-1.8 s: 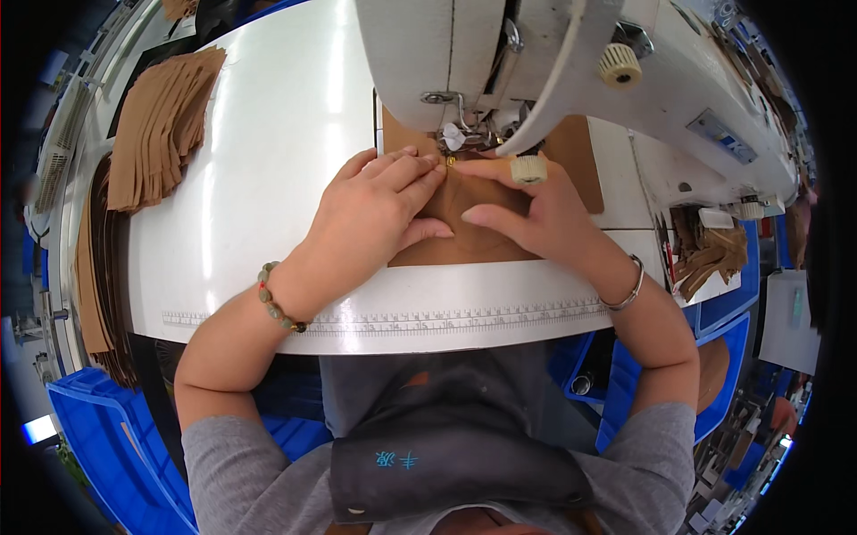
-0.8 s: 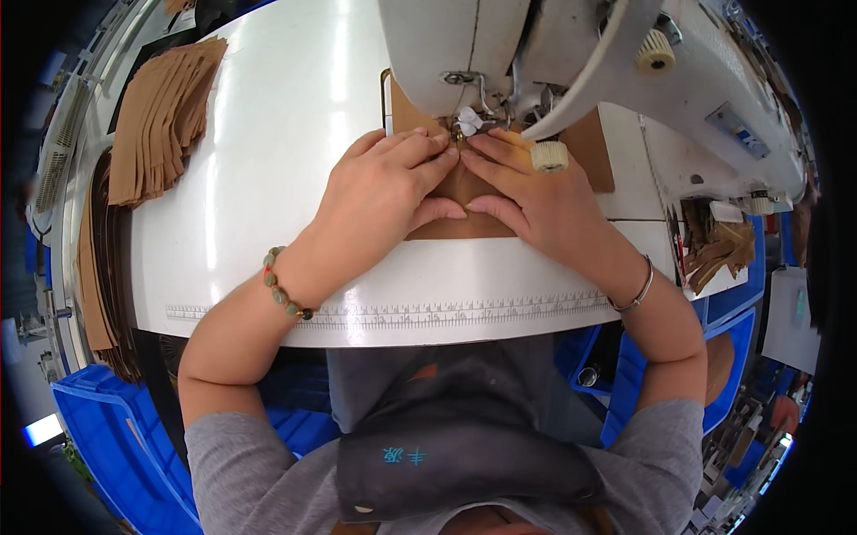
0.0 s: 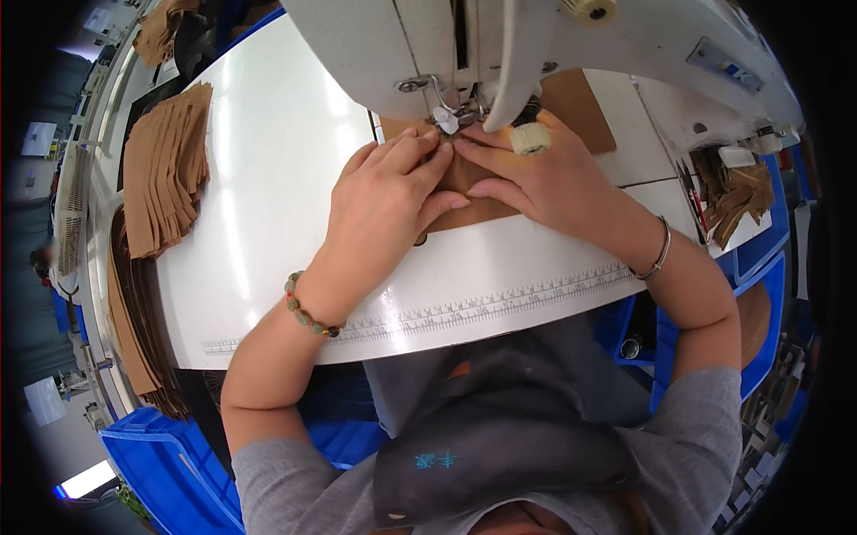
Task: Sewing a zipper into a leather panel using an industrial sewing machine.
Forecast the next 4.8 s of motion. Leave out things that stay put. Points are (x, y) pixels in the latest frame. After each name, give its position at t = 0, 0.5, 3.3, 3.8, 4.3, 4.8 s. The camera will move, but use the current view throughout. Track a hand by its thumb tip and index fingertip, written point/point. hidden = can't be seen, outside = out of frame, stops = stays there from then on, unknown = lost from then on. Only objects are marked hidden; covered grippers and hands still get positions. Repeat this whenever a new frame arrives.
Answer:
brown leather panel with zipper: (489, 154) (487, 156) (497, 163) (496, 155) (533, 168) (526, 194)
left hand: (458, 202)/(445, 150) (457, 198)/(446, 147) (463, 200)/(443, 146) (467, 219)/(460, 178) (506, 317)/(486, 267) (507, 348)/(474, 315)

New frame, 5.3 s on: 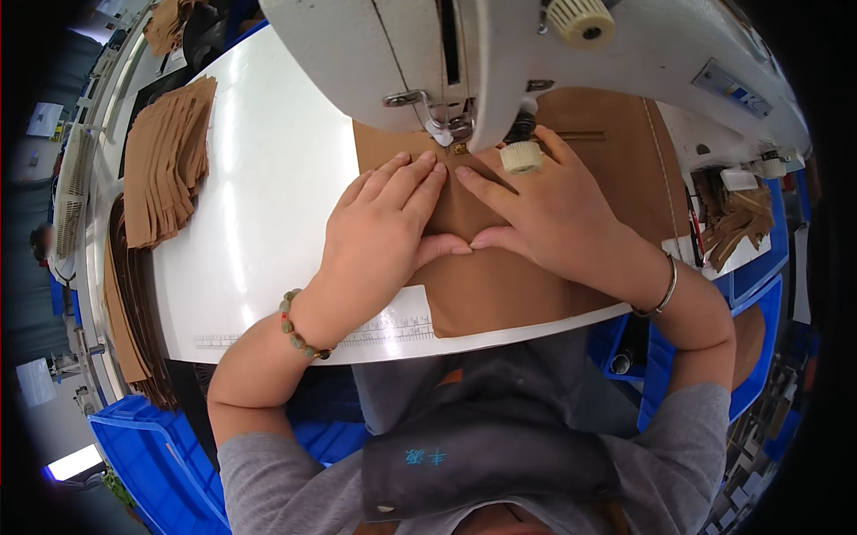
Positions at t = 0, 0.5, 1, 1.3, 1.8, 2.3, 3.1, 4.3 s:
brown leather panel with zipper: (522, 211) (520, 208) (519, 207) (519, 205) (519, 205) (519, 203) (518, 203) (539, 166)
left hand: (457, 248)/(438, 168) (460, 241)/(439, 163) (456, 237)/(432, 161) (456, 233)/(434, 157) (458, 230)/(433, 155) (460, 230)/(436, 157) (460, 226)/(435, 155) (431, 202)/(441, 155)
right hand: (481, 238)/(470, 175) (481, 232)/(470, 169) (478, 229)/(469, 165) (478, 226)/(469, 166) (479, 209)/(481, 160) (535, 94)/(534, 94) (506, 191)/(548, 187) (377, 294)/(366, 250)

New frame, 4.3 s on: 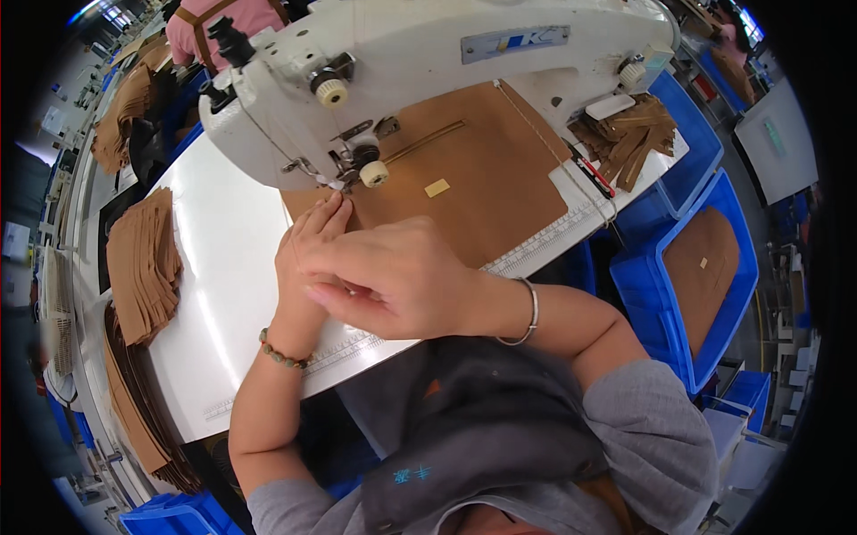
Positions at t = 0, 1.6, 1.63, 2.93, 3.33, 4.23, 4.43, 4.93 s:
brown leather panel with zipper: (428, 181) (452, 288) (453, 289) (447, 239) (734, 257) (704, 238) stops
red-handled thread snips: (591, 171) (400, 231) (399, 224) (563, 159) stops
brown zipper with gold teeth: hidden hidden hidden hidden hidden (640, 118) (634, 118) (553, 177)
left hand: (357, 239)/(352, 201) (412, 369)/(423, 342) (413, 371)/(424, 344) (338, 380)/(309, 367) (336, 363)/(304, 337) (341, 366)/(313, 337) (342, 366)/(315, 337) (341, 366)/(321, 335)
right hand: (316, 296)/(297, 262) (415, 238)/(406, 226) (415, 229)/(407, 217) (587, 228)/(599, 212) (757, 286)/(752, 285) (661, 110)/(655, 99) (662, 115)/(660, 99) (579, 178)/(579, 166)

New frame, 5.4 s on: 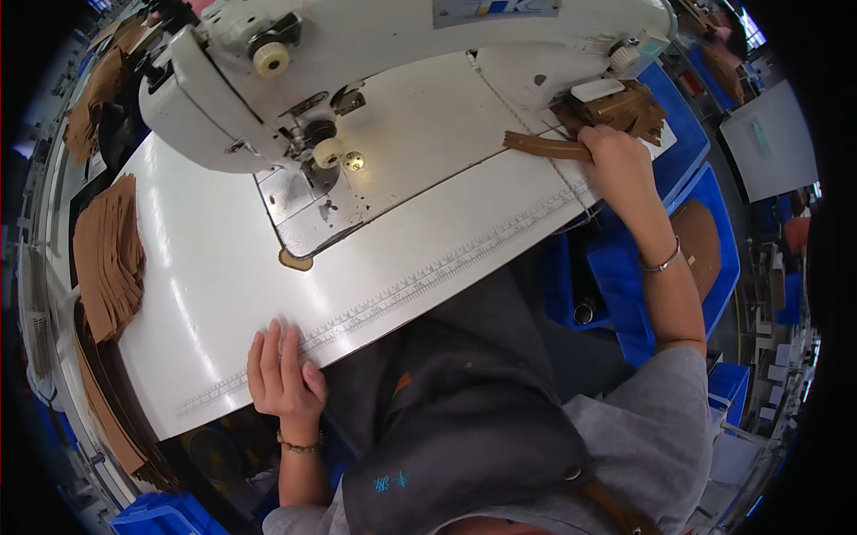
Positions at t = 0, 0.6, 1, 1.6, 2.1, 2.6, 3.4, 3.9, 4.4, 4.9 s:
brown zipper with gold teeth: (562, 148) (427, 241) (374, 265) (377, 271) (377, 274) (381, 271) (386, 268) (404, 247) (379, 246) (373, 247)
brown rectangular fabric piece: hidden hidden hidden hidden hidden (104, 259) (209, 281) (351, 277) (368, 262) (371, 265)
left hand: (303, 360)/(286, 327) (295, 338)/(284, 314) (271, 206)/(265, 178) (294, 247)/(284, 219) (288, 189)/(287, 170) (116, 257)/(112, 251) (188, 320)/(190, 286) (318, 312)/(309, 301) (310, 254)/(301, 243) (321, 255)/(315, 205)
right hand: (585, 154)/(586, 146) (427, 243)/(409, 238) (381, 237)/(376, 235) (382, 250)/(377, 242) (382, 247)/(380, 241) (380, 242)/(372, 237) (375, 237)/(355, 232) (382, 216)/(349, 215) (366, 213)/(334, 196) (363, 208)/(345, 198)

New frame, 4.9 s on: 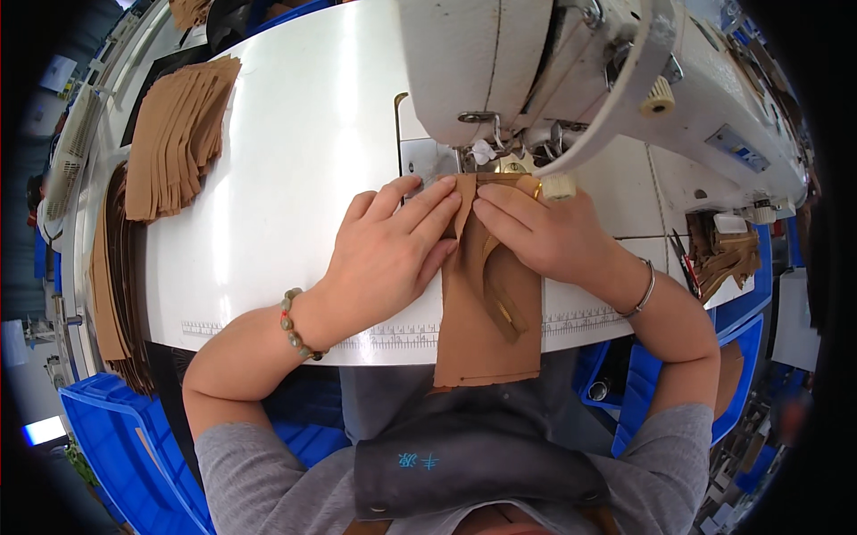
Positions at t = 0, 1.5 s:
brown zipper with gold teeth: (493, 267) (516, 327)
brown rectangular fabric piece: (482, 284) (488, 254)
left hand: (431, 245)/(453, 195) (438, 373)/(457, 342)
right hand: (500, 223)/(488, 204) (510, 298)/(477, 293)

